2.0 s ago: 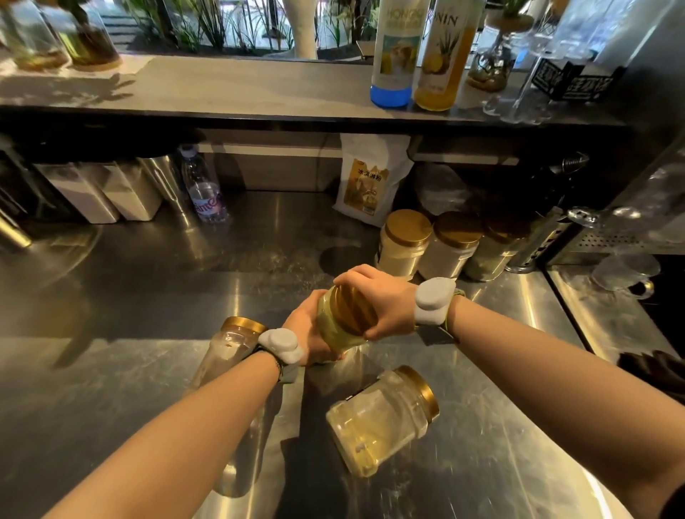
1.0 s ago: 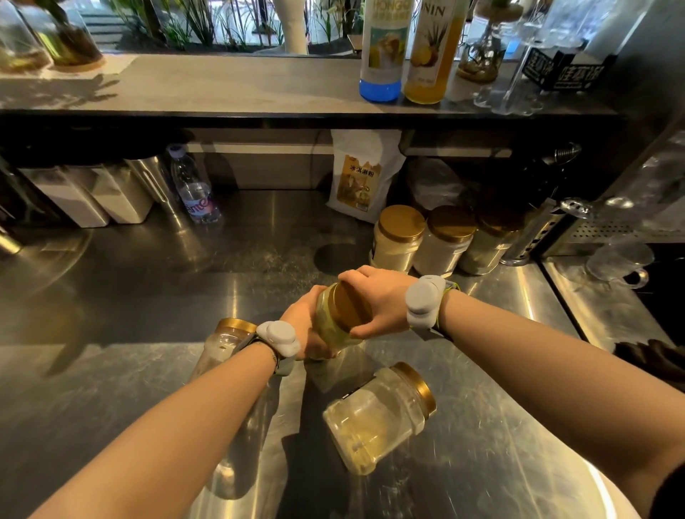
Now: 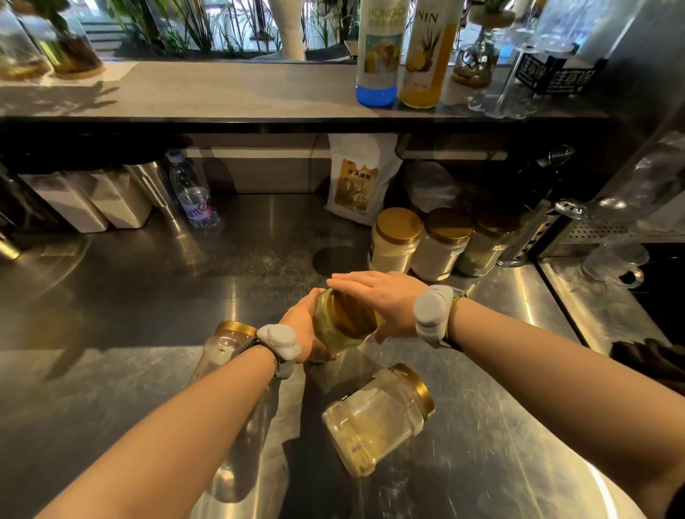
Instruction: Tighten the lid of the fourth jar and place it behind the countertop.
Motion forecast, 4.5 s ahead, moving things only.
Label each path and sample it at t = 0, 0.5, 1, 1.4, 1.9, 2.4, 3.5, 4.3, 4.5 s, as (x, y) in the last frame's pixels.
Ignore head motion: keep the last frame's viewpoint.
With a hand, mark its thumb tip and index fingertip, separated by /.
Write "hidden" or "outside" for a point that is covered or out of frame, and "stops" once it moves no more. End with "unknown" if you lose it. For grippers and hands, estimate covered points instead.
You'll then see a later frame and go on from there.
left hand: (335, 355)/(328, 297) (337, 342)/(327, 297) (334, 350)/(329, 324) (335, 352)/(328, 299) (334, 349)/(333, 300) (334, 352)/(332, 299) (342, 351)/(335, 300) (344, 348)/(309, 306) (334, 350)/(303, 321)
right hand: (373, 341)/(327, 278) (359, 344)/(327, 274) (358, 337)/(342, 276) (367, 341)/(333, 281) (375, 340)/(336, 282) (369, 346)/(338, 279) (340, 332)/(346, 279) (357, 295)/(370, 319) (358, 298)/(355, 327)

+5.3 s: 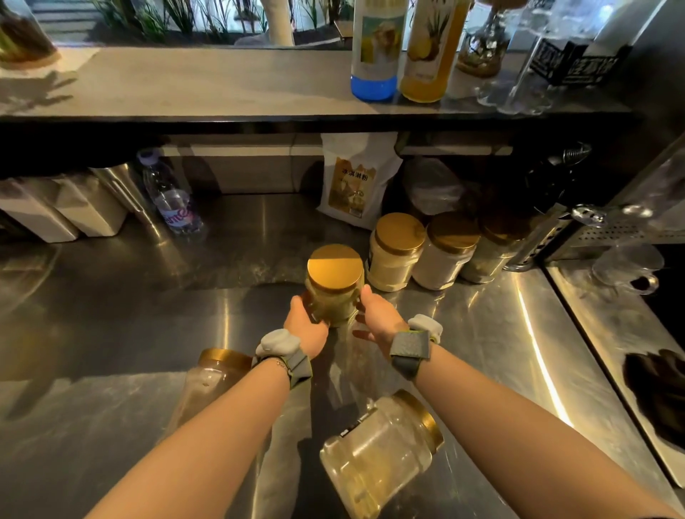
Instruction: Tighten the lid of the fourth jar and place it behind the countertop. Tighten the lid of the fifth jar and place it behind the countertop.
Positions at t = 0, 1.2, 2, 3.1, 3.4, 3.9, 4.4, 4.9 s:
gold-lidded jar of green powder: (334, 284) (341, 250) stops
gold-lidded jar of cream powder: (381, 454) (381, 454) (381, 454) (407, 399) (417, 396) (419, 394) stops
left hand: (327, 318)/(308, 305) (323, 294)/(312, 263) (397, 414)/(364, 360) (428, 468)/(397, 379) (437, 457)/(406, 376) (428, 446)/(416, 380) (430, 451)/(414, 377) (432, 453)/(419, 381)
right hand: (361, 293)/(359, 297) (351, 287)/(363, 268) (402, 347)/(391, 346) (453, 427)/(436, 343) (466, 452)/(422, 355) (459, 447)/(436, 356) (456, 423)/(444, 356) (472, 449)/(447, 368)

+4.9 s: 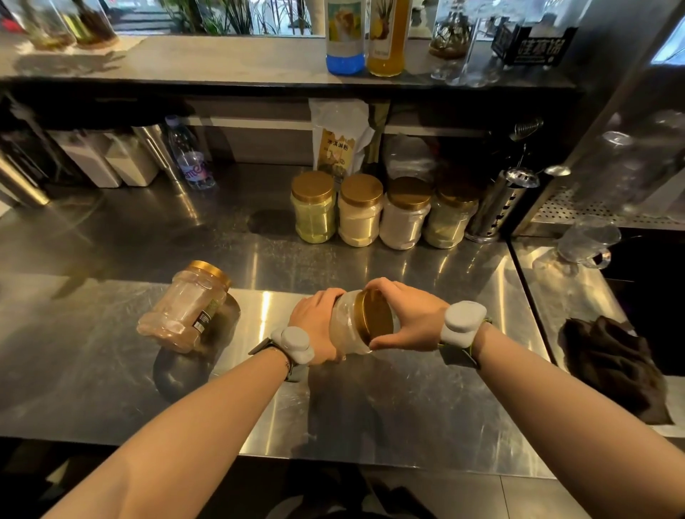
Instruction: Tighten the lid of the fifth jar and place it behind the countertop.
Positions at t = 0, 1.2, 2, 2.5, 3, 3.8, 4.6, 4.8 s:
gold-lidded jar of cream powder: (356, 321) (354, 325) (342, 312) (335, 280) (301, 255) (256, 231) (266, 215) (267, 210)
left hand: (348, 358)/(348, 301) (351, 371)/(347, 307) (343, 360)/(332, 292) (343, 320)/(326, 264) (315, 276)/(280, 235) (247, 254)/(241, 221) (243, 229)/(234, 216) (243, 226)/(235, 211)
right hand: (369, 345)/(364, 286) (363, 354)/(362, 287) (350, 341)/(334, 274) (330, 295)/(321, 236) (341, 262)/(340, 268) (269, 253)/(275, 227) (270, 248)/(288, 225) (270, 246)/(285, 226)

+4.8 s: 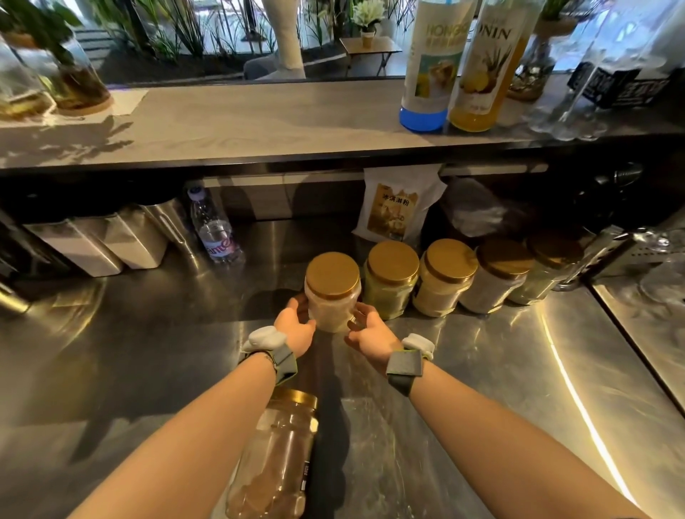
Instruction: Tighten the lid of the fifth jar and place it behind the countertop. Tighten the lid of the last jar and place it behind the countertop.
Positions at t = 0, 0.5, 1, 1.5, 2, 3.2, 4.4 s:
gold-lidded jar of brown powder: (274, 458) (274, 458) (274, 458) (275, 451) (309, 438) (380, 396) (387, 406)
left hand: (312, 320)/(293, 297) (312, 320)/(311, 295) (284, 342)/(275, 326) (246, 412)/(249, 442) (323, 453)/(293, 402) (375, 435)/(357, 363) (373, 444)/(369, 377)
right hand: (350, 341)/(356, 307) (354, 337)/(361, 300) (335, 372)/(339, 358) (311, 418)/(305, 440) (338, 409)/(330, 408) (408, 416)/(366, 356) (404, 421)/(393, 357)

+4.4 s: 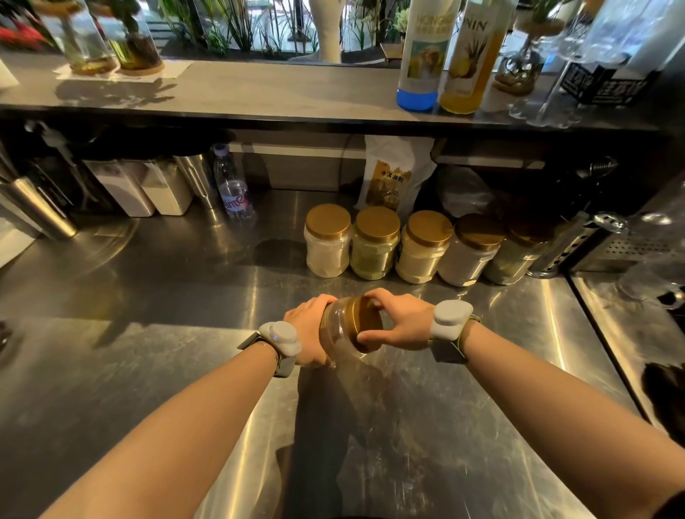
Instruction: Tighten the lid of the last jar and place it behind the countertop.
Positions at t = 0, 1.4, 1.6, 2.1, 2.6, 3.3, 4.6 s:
gold-lidded jar of brown powder: (347, 326) (348, 330) (348, 330) (350, 332) (349, 331) (333, 319) (270, 247)
left hand: (333, 363)/(340, 311) (336, 365)/(343, 311) (336, 362)/(340, 312) (339, 365)/(343, 310) (339, 366)/(344, 311) (326, 357)/(329, 303) (273, 276)/(249, 260)
right hand: (358, 337)/(362, 296) (361, 346)/(364, 290) (373, 362)/(356, 293) (367, 360)/(360, 284) (366, 355)/(363, 291) (329, 317)/(344, 278) (287, 282)/(292, 261)

